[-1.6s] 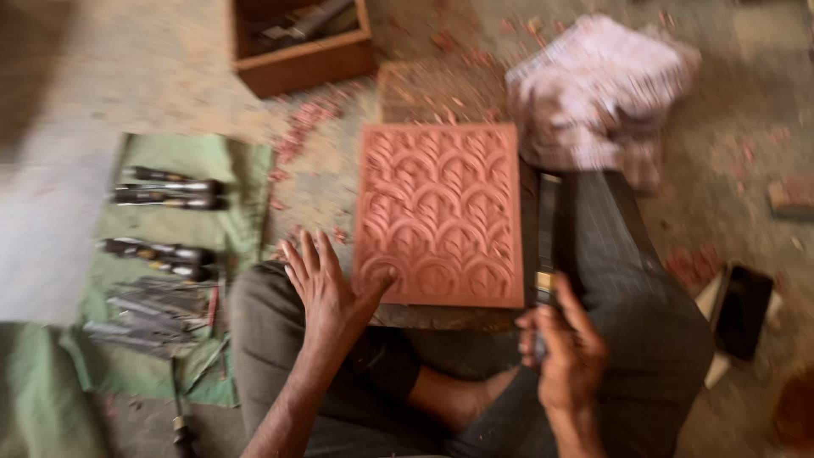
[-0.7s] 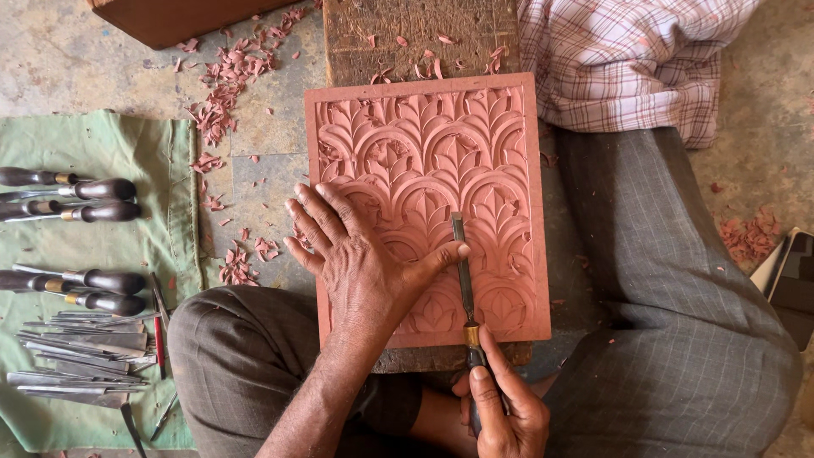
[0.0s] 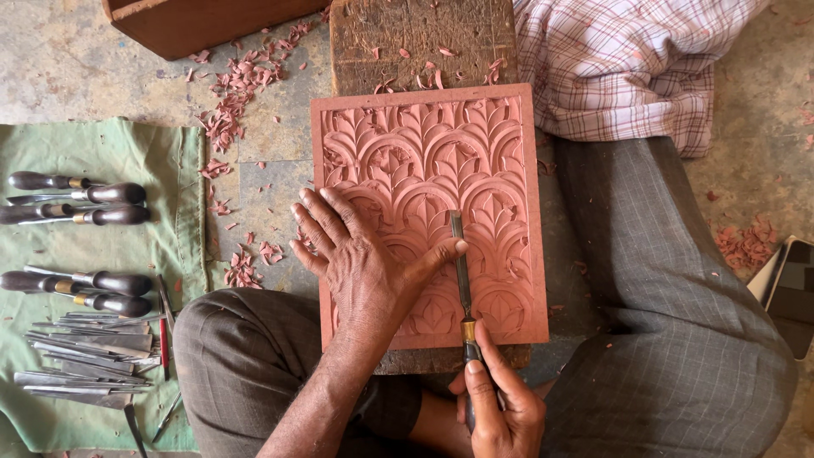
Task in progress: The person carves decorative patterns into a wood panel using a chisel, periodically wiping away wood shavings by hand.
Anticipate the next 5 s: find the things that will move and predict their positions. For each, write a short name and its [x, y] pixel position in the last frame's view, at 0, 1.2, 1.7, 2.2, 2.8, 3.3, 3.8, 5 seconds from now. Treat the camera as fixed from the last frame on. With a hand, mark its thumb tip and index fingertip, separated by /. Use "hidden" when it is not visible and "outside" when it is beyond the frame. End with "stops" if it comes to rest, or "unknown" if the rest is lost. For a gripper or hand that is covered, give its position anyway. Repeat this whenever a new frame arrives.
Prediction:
dark-handled chisel with brass ferrule: [468, 326] [469, 325] [467, 309] [475, 321] [475, 309] [472, 329] [470, 315] [473, 317]
left hand: [459, 251]/[320, 193] [457, 250]/[317, 192] [452, 236]/[314, 194] [458, 249]/[316, 193] [451, 235]/[315, 194] [456, 255]/[316, 193] [453, 243]/[313, 196] [451, 245]/[308, 196]
right hand: [473, 366]/[477, 327] [474, 365]/[477, 327] [475, 348]/[478, 308] [482, 359]/[484, 320] [486, 349]/[486, 307] [477, 369]/[482, 328] [477, 353]/[479, 313] [480, 353]/[480, 312]

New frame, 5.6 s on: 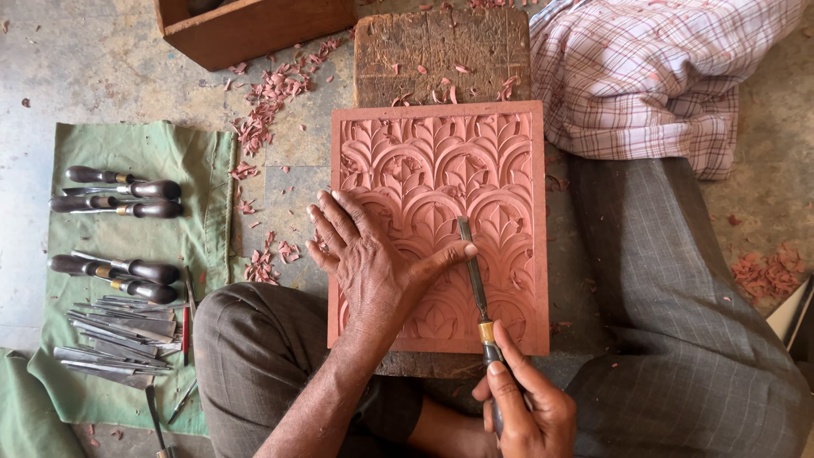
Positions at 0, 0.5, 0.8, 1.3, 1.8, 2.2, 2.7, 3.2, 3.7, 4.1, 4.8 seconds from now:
dark-handled chisel with brass ferrule: [486, 328] [487, 322] [481, 306] [491, 320] [484, 301] [480, 325] [480, 314] [484, 316] [487, 312] [488, 310] [490, 304]
left hand: [469, 256]/[333, 197] [467, 248]/[330, 197] [460, 239]/[331, 194] [467, 247]/[326, 195] [456, 230]/[328, 192] [466, 254]/[332, 191] [460, 242]/[327, 192] [458, 245]/[322, 194] [461, 242]/[323, 193] stops
right hand: [495, 368]/[495, 326] [495, 357]/[496, 316] [492, 345]/[491, 301] [504, 358]/[503, 313] [501, 341]/[496, 294] [484, 366]/[490, 326] [486, 352]/[488, 309] [492, 353]/[493, 308] [495, 349]/[495, 306] [499, 348]/[496, 304] [505, 336]/[501, 296]

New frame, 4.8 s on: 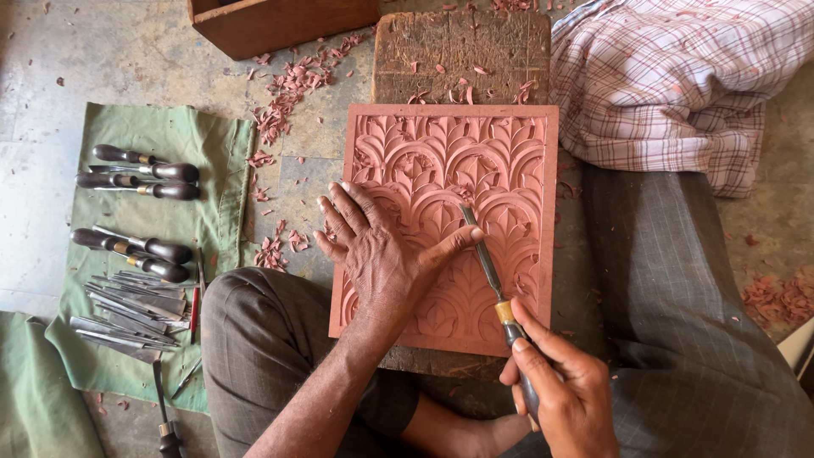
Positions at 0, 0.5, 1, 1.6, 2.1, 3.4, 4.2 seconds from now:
left hand: [474, 240]/[343, 189] [473, 242]/[340, 190] [475, 239]/[337, 192] [473, 245]/[346, 187] [474, 244]/[345, 189] [461, 227]/[343, 186] [474, 242]/[338, 189]
right hand: [517, 343]/[515, 302] [518, 344]/[516, 305] [531, 340]/[518, 299] [500, 357]/[503, 311] [508, 354]/[507, 308] [513, 333]/[506, 289] [527, 356]/[520, 312]

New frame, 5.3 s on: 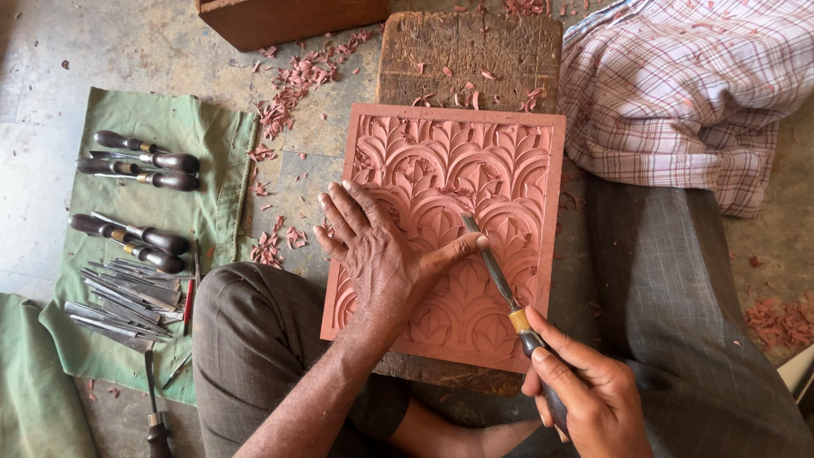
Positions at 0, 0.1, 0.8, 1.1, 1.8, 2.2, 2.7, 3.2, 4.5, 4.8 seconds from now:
dark-handled chisel with brass ferrule: [519, 319] [520, 320] [508, 296] [602, 310] outside [568, 271] [543, 260] [518, 287] [492, 391] outside
carved reddish wood panel: [446, 233] [446, 233] [446, 233] [446, 233] [446, 233] [446, 233] [427, 234] [400, 238] [382, 238] [382, 238]
worn brown wooden support block: [454, 198] [454, 198] [454, 198] [454, 198] [454, 198] [454, 198] [442, 205] [420, 206] [398, 204] [398, 204]
left hand: [478, 244]/[344, 189] [478, 245]/[343, 189] [462, 225]/[342, 182] [475, 232]/[348, 160] [279, 403]/[192, 361] [304, 349]/[254, 316] [282, 336]/[261, 311] [234, 325]/[217, 304] outside/[337, 451] [264, 416]/[292, 386]
right hand: [538, 350]/[527, 308] [539, 349]/[528, 312] [531, 334]/[517, 286] [622, 356]/[622, 301] outside [527, 276]/[547, 293] [497, 279]/[525, 288] [475, 298]/[495, 306] [468, 435]/[483, 366] outside/[315, 445]

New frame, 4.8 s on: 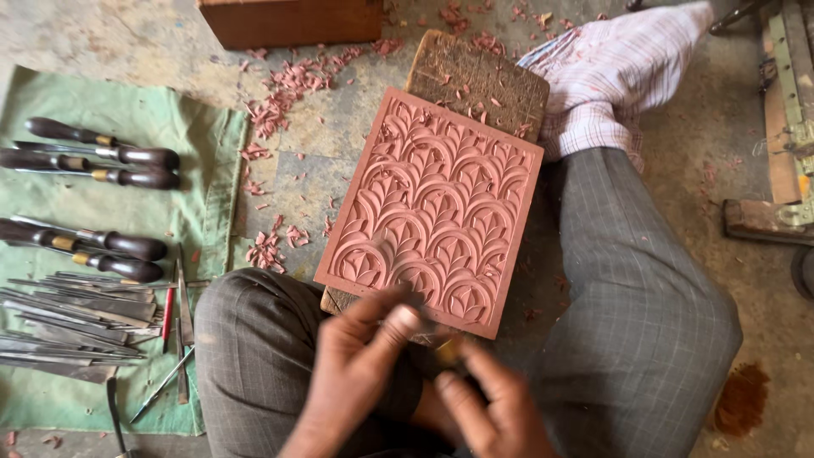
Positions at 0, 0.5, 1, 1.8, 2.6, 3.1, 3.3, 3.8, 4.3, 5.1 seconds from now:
dark-handled chisel with brass ferrule: [445, 352] [439, 353] [479, 291] [504, 287] [466, 277] [465, 279] [467, 278] [472, 267] [472, 268] [472, 259]
left hand: [410, 316]/[415, 299] [344, 274]/[362, 287] [396, 198]/[413, 224] [444, 219]/[428, 201] [455, 213]/[343, 153] [449, 215]/[343, 157] [448, 216]/[344, 156] [446, 213]/[341, 158] [444, 212]/[339, 156] [437, 205]/[334, 156]
right hand: [449, 383]/[442, 340] [446, 385]/[443, 338] [482, 325]/[481, 290] [504, 319]/[515, 290] [474, 306]/[476, 276] [476, 308]/[476, 279] [478, 307]/[478, 278] [480, 294]/[480, 264] [482, 295]/[480, 265] [483, 285]/[482, 257]

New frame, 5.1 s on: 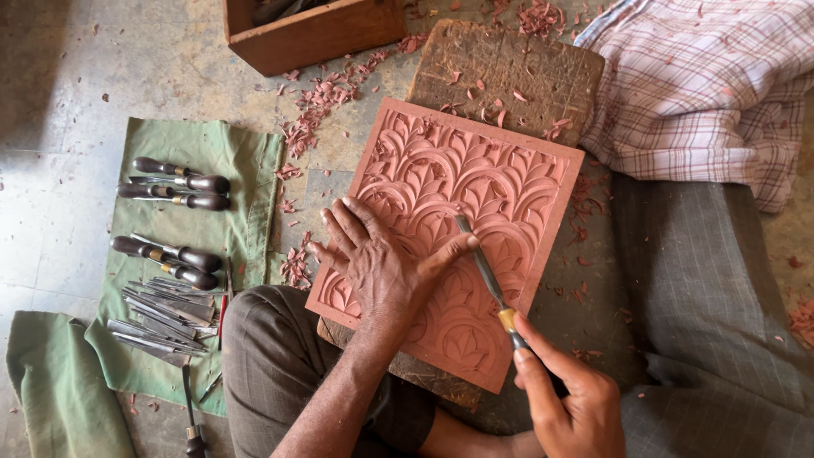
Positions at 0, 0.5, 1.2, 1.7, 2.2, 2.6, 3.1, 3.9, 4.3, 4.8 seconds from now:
dark-handled chisel with brass ferrule: [507, 318] [508, 311] [506, 307] [529, 319] [557, 333] [540, 327] [521, 334] [522, 330] [516, 321] [516, 319]
left hand: [467, 247]/[345, 204] [467, 241]/[345, 200] [463, 239]/[341, 198] [420, 189]/[286, 151] [411, 178]/[285, 153] [455, 237]/[356, 203] [487, 264]/[360, 207] [485, 259]/[363, 212] [480, 254]/[359, 210] [476, 252]/[357, 211]

